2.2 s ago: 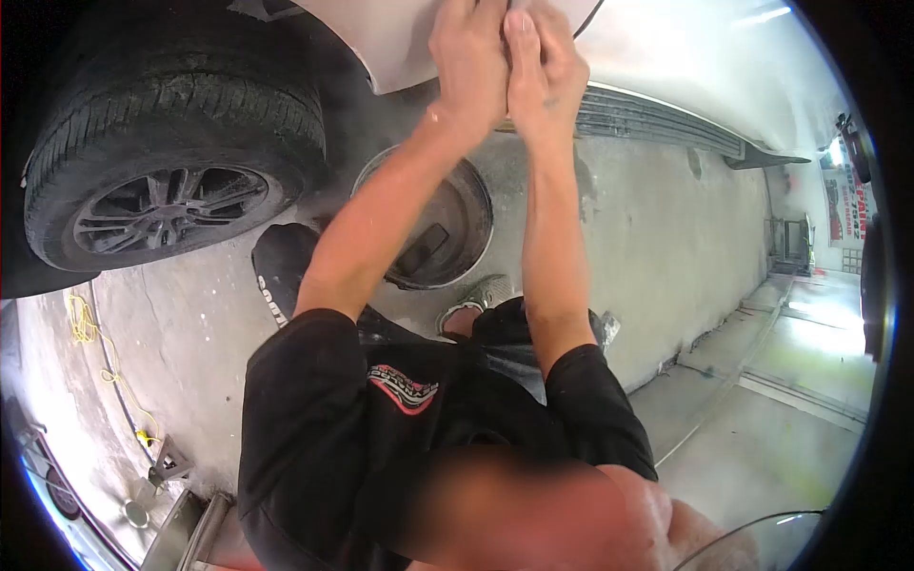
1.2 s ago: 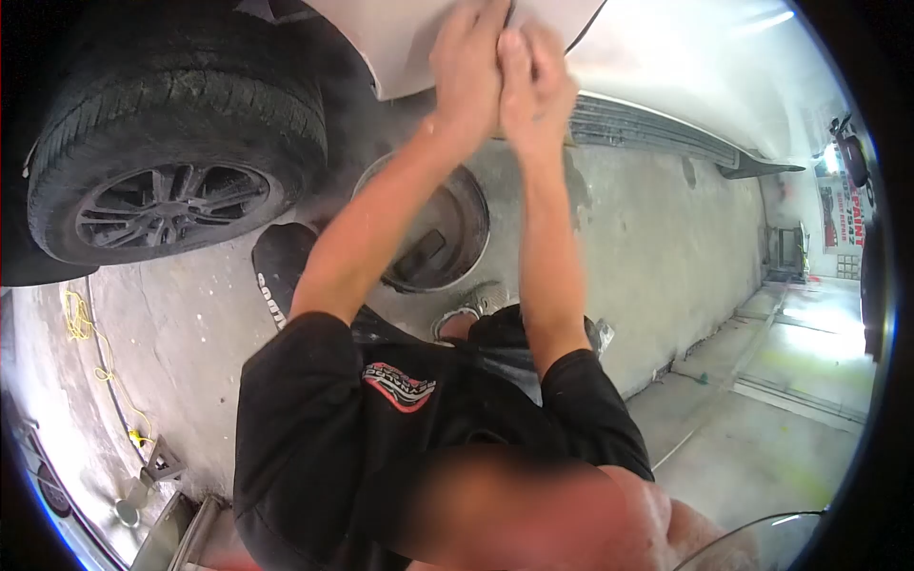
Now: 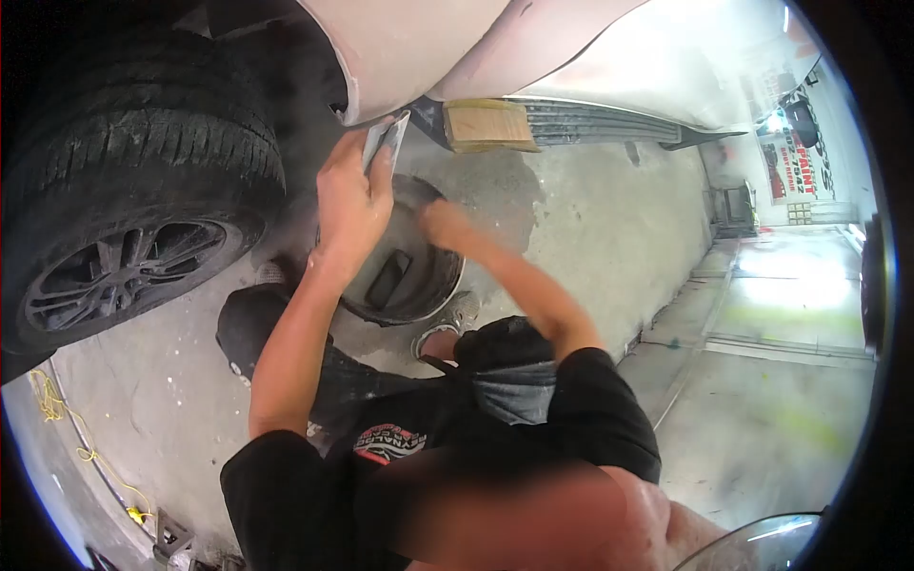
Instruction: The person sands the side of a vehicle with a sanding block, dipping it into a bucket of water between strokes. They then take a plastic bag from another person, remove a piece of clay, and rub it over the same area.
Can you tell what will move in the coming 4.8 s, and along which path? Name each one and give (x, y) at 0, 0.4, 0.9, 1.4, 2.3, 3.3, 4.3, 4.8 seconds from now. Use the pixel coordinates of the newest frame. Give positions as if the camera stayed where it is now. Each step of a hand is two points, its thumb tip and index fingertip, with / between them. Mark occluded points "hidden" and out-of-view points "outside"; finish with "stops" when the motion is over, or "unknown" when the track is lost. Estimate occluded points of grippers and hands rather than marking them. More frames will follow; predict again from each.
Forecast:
folded gray sandpaper sheet: (383, 138) (387, 143) (352, 151) (376, 139) (390, 153) (434, 178) (446, 215) (443, 202)
left hand: (382, 152)/(387, 127) (370, 179)/(373, 143) (354, 178)/(353, 144) (372, 175)/(368, 138) (389, 167)/(395, 141) (418, 190)/(427, 171) (444, 257)/(447, 206) (260, 428)/(268, 421)
right hand: (429, 223)/(427, 218) (375, 277)/(377, 278) (385, 261)/(392, 264) (400, 234)/(410, 243) (518, 75)/(502, 29) (464, 162)/(437, 196) (454, 188)/(446, 198) (479, 188)/(470, 198)

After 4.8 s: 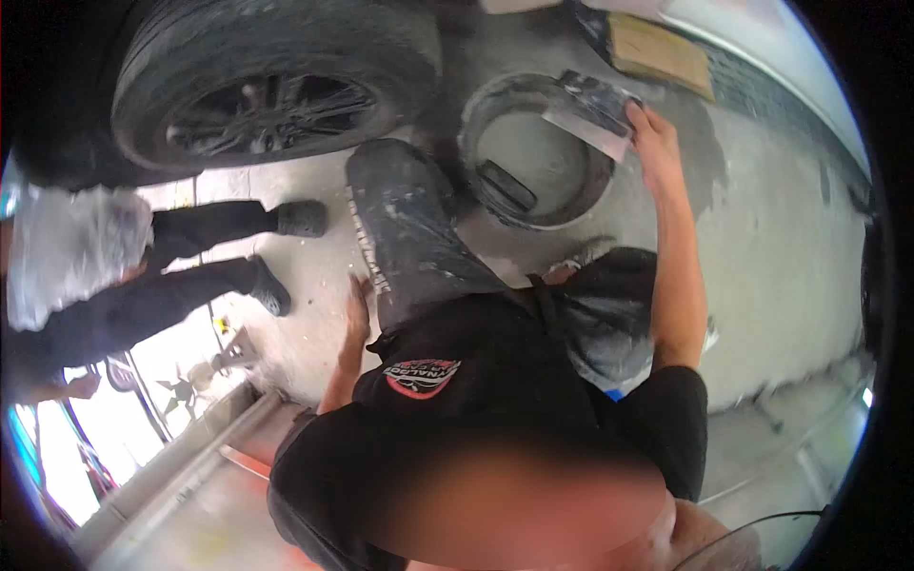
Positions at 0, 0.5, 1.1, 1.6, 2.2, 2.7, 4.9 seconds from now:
folded gray sandpaper sheet: (591, 113) (590, 98) (643, 54) (656, 53) stops
left hand: (354, 278)/(368, 277) (370, 312)/(385, 320) (377, 303)/(393, 312) (359, 293)/(385, 303) (388, 297)/(386, 285) (226, 410)/(189, 383) (367, 307)/(402, 299)
right hand: (627, 103)/(617, 113) (631, 88)/(620, 91) (683, 52)/(707, 52) (597, 84)/(601, 70) (581, 99)/(584, 92) (516, 107)/(521, 93) (715, 194)/(702, 186)

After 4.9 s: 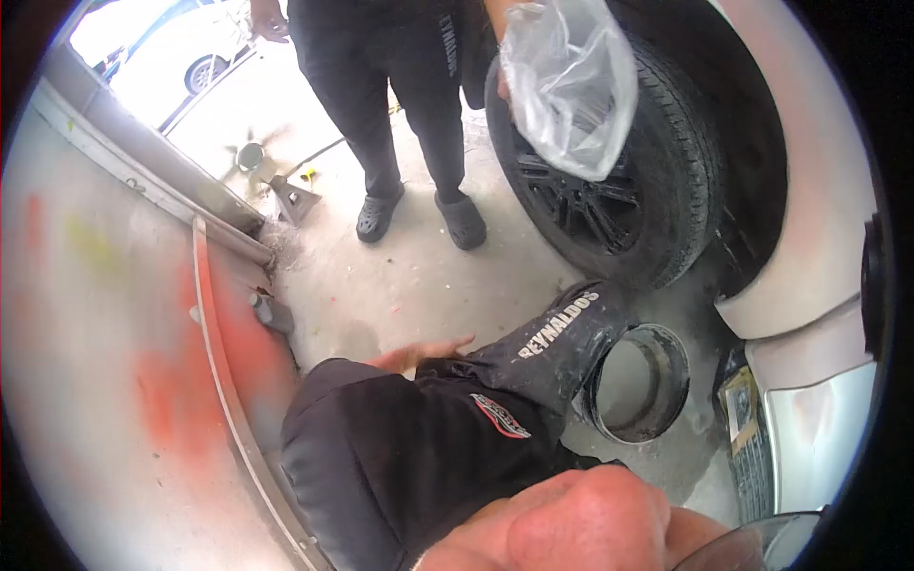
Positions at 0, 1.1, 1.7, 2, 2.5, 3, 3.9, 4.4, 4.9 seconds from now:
clear plastic bag: (568, 83) (568, 83) (568, 83) (568, 83) (568, 83) (568, 83) (568, 83) (413, 293) (578, 261)
left hand: (473, 333)/(484, 356) (600, 241)/(644, 283) (528, 309)/(532, 333) (559, 259)/(574, 265) (532, 296)/(516, 280) (531, 249)/(526, 241) (500, 232)/(497, 220) (348, 326)/(321, 250) (569, 465)/(584, 445)
right hand: (688, 498)/(683, 490) (516, 553)/(493, 542) (621, 548)/(614, 533) (692, 471)/(705, 445) (651, 396)/(667, 380) (654, 400)/(672, 385) (650, 391)/(663, 376) (654, 372)/(658, 362) (600, 412)/(659, 362)

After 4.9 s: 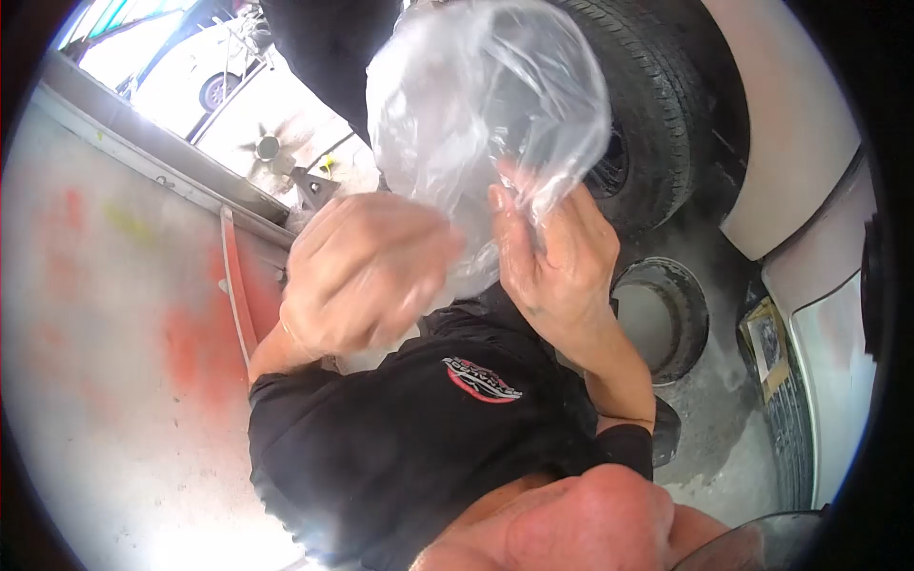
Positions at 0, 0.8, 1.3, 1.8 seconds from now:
clear plastic bag: (483, 128) (482, 138) (538, 184) (506, 161)
left hand: (444, 256)/(437, 216) (376, 155)/(391, 140) (454, 134)/(478, 129) (467, 122)/(487, 113)
right hand: (486, 217)/(515, 144) (441, 273)/(415, 231) (440, 268)/(434, 257) (455, 279)/(445, 258)

